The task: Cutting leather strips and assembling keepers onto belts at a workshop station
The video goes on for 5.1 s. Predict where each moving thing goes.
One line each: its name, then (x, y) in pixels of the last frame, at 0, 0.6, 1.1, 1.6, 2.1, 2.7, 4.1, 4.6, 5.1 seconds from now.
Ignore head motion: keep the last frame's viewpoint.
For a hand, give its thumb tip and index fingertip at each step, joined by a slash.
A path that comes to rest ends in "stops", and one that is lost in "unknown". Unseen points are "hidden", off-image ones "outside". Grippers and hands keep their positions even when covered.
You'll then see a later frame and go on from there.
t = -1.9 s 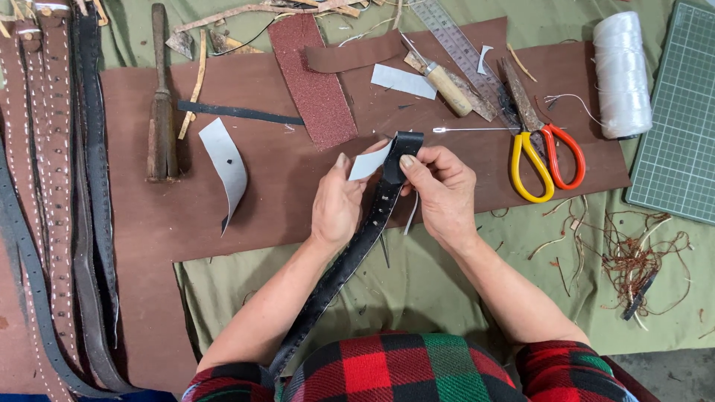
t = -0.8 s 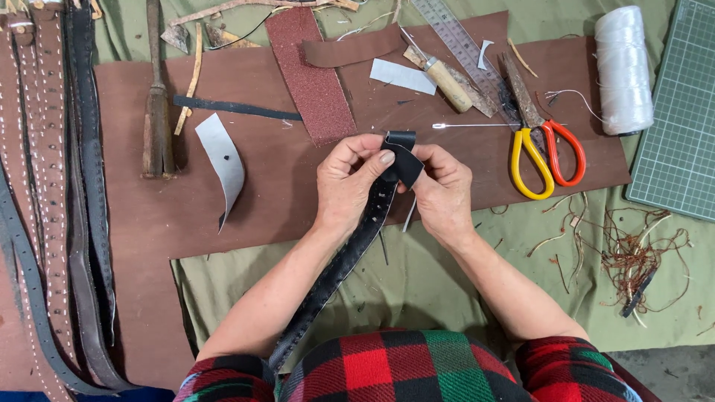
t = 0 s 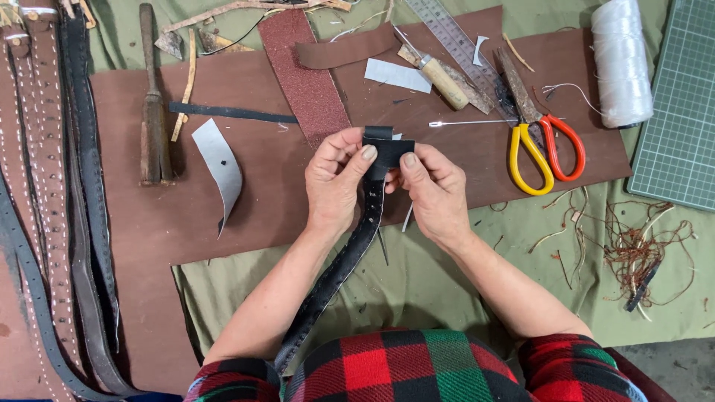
short black leather keeper strip with pale backing: (389, 153) (383, 156) (385, 153) (385, 151) (389, 150) (384, 158) (390, 155) (390, 157) (375, 147)
left hand: (378, 149)/(367, 132) (376, 150)/(367, 134) (374, 154)/(364, 138) (380, 155)/(366, 143) (385, 151)/(376, 133) (375, 150)/(372, 135) (369, 150)/(370, 137) (371, 152)/(369, 139) (356, 150)/(360, 143)
right hand: (406, 156)/(394, 149) (402, 149)/(403, 148) (390, 162)/(395, 151) (393, 160)/(401, 150) (394, 155)/(402, 147) (404, 156)/(405, 150) (385, 173)/(396, 151) (385, 168)/(390, 161) (393, 167)/(396, 161)

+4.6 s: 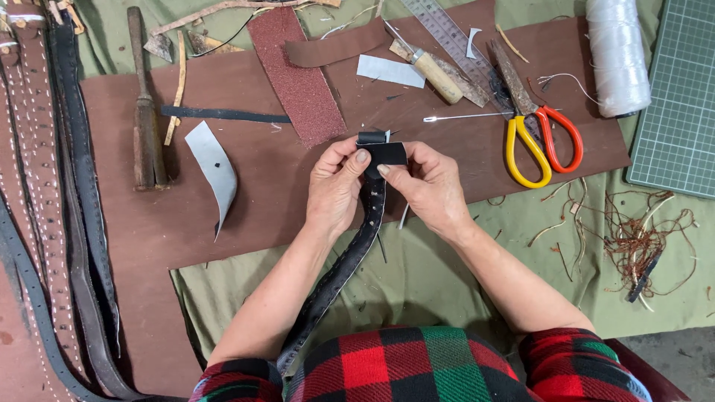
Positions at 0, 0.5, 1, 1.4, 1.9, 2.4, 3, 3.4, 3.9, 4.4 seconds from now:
short black leather keeper strip with pale backing: (384, 154) (369, 144) (370, 169) (359, 168) (373, 169) (387, 165) (389, 167) (389, 161) (383, 155) (379, 161)
left hand: (365, 150)/(363, 136) (350, 148)/(354, 141) (352, 147)/(364, 128) (340, 156)/(364, 145) (359, 156)/(362, 131) (366, 158)/(371, 153) (368, 157)/(367, 147) (362, 153)/(364, 148) (368, 156)/(375, 153) (375, 157)/(379, 155)
right hand: (379, 165)/(384, 158) (388, 164)/(391, 158) (389, 164)/(392, 160) (389, 163)/(391, 160) (388, 167)/(388, 165) (382, 168)/(387, 162) (380, 169)/(387, 162) (385, 175)/(393, 151) (397, 152)/(391, 153) (392, 157)/(386, 155)

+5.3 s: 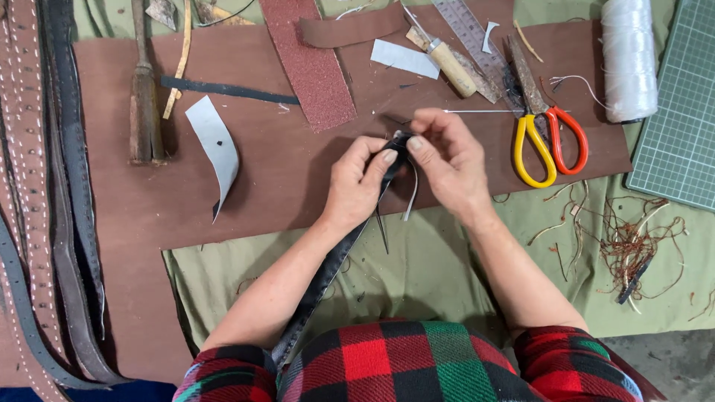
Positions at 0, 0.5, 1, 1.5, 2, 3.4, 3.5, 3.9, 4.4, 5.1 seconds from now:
black leather belt with punched holes: (341, 251) (335, 269) (341, 261) (345, 247) (345, 245) (339, 249) (339, 251) (337, 253) (337, 258) (337, 252)
short black leather keeper strip with pale backing: (398, 150) (405, 163) (398, 156) (397, 156) (391, 146) (394, 154) (392, 156) (394, 152) (399, 150) (385, 138)
left hand: (394, 152)/(396, 145) (406, 163)/(410, 159) (389, 154)/(398, 149) (391, 147)/(396, 147) (381, 141)/(387, 141) (390, 148)/(388, 142) (378, 140)/(382, 129) (386, 151)/(387, 145) (390, 155)/(381, 138) (374, 145)/(366, 141)
right hand: (410, 138)/(416, 117) (411, 140)/(409, 138) (417, 137)/(410, 119) (407, 148)/(409, 131) (397, 155)/(399, 129) (395, 154)/(401, 134) (397, 152)/(403, 132) (397, 151)/(404, 133) (401, 149)/(410, 130) (408, 154)/(414, 123)

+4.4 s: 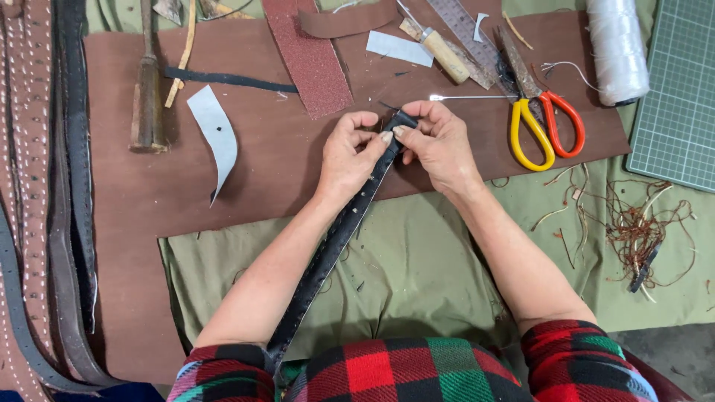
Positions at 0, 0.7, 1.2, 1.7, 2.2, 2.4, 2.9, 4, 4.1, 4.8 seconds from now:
black leather belt with punched holes: (335, 242) (335, 237) (331, 242) (327, 238) (323, 239) (332, 231) (318, 251) (316, 270) (314, 272) (330, 262)
short black leather keeper strip with pale backing: (394, 132) (381, 121) (379, 123) (376, 123) (379, 124) (382, 125) (378, 127) hidden hidden hidden
narrow dark leather strip: (231, 79) (231, 79) (231, 79) (231, 79) (231, 79) (231, 79) (231, 79) hidden hidden (164, 86)
left hand: (386, 136)/(377, 121) (370, 128)/(362, 124) (370, 128)/(362, 125) (365, 132)/(358, 126) (370, 132)/(363, 125) (372, 132)/(365, 128) (370, 135)/(363, 134) (367, 160)/(347, 168) (362, 157)/(349, 166) (379, 154)/(380, 150)
right hand: (397, 130)/(405, 112) (404, 137)/(409, 106) (427, 128)/(415, 109) (436, 98)/(437, 87) (440, 96)/(440, 84) (443, 97)/(444, 84) (437, 82)/(438, 73) (211, 77)/(187, 86) (200, 85)/(170, 91) (180, 93)/(176, 98)

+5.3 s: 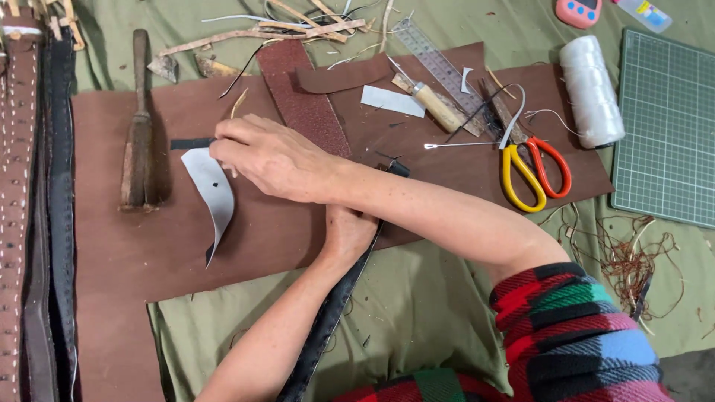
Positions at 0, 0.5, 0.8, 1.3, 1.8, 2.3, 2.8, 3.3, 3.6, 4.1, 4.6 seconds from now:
black leather belt with punched holes: (335, 301) (337, 292) (346, 288) (342, 287) (343, 288) (343, 294) (340, 296) (350, 283) (354, 285) (363, 286) (376, 264)
thin tan wooden stick: (235, 114) (256, 113) (349, 110) (464, 100) stops
narrow dark leather strip: (207, 143) (229, 142) stops
left hand: (373, 202)/(372, 198) (367, 207)/(366, 201) (377, 192)/(373, 183) (381, 186)/(373, 180) (386, 188)/(376, 181) (384, 190)/(383, 178) (384, 186)/(381, 175) (390, 190)/(388, 180) (394, 191)/(393, 185) (392, 184)/(392, 181) (391, 182)/(388, 183)
right hand: (229, 162)/(223, 162) (264, 146)/(251, 143) (359, 148)/(353, 132) (431, 174)/(441, 137) (401, 183)/(405, 153) (399, 181)/(404, 156) (397, 183)/(400, 156) (399, 187)/(403, 160) (404, 190)/(407, 163) (402, 186)/(402, 161) (584, 134)/(575, 115)

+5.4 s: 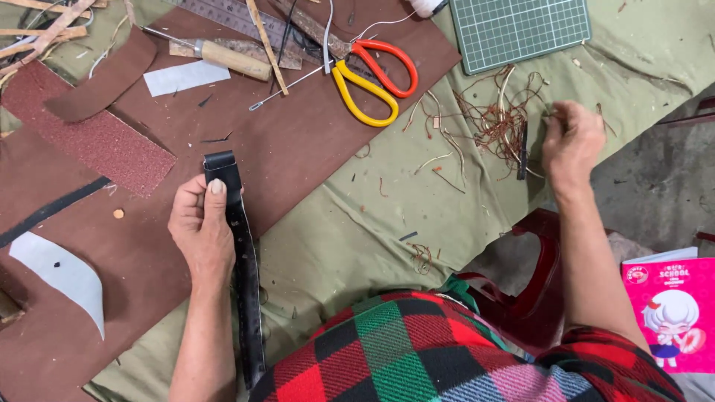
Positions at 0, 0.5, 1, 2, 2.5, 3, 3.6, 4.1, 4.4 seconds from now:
black leather belt with punched holes: (246, 274) (245, 310) (242, 346) (256, 330) (253, 330) (240, 339) (260, 340) (252, 343) (241, 350)
short black leather keeper strip with pale backing: (223, 176) (204, 214) (268, 225) (203, 243) (213, 230) (201, 231) (199, 234) (213, 237) (254, 255)
short piece of brown thread: (581, 112) (504, 102) hidden hidden hidden hidden (204, 266) (214, 246) (180, 236)
left hand: (216, 182)/(219, 180) (200, 223)/(209, 211) (250, 236)/(271, 215) (190, 253)/(203, 234) (202, 237)/(211, 226) (192, 230)/(200, 222) (189, 242)/(202, 231) (203, 242)/(212, 233) (246, 259)/(244, 250)
right hand: (551, 112)/(556, 105) (523, 85)/(529, 58) (249, 189)/(224, 182) (263, 144)/(263, 148) (254, 212)/(240, 211) (249, 239)/(242, 232) (239, 250)/(218, 235) (259, 224)/(251, 225) (257, 194)/(244, 193)

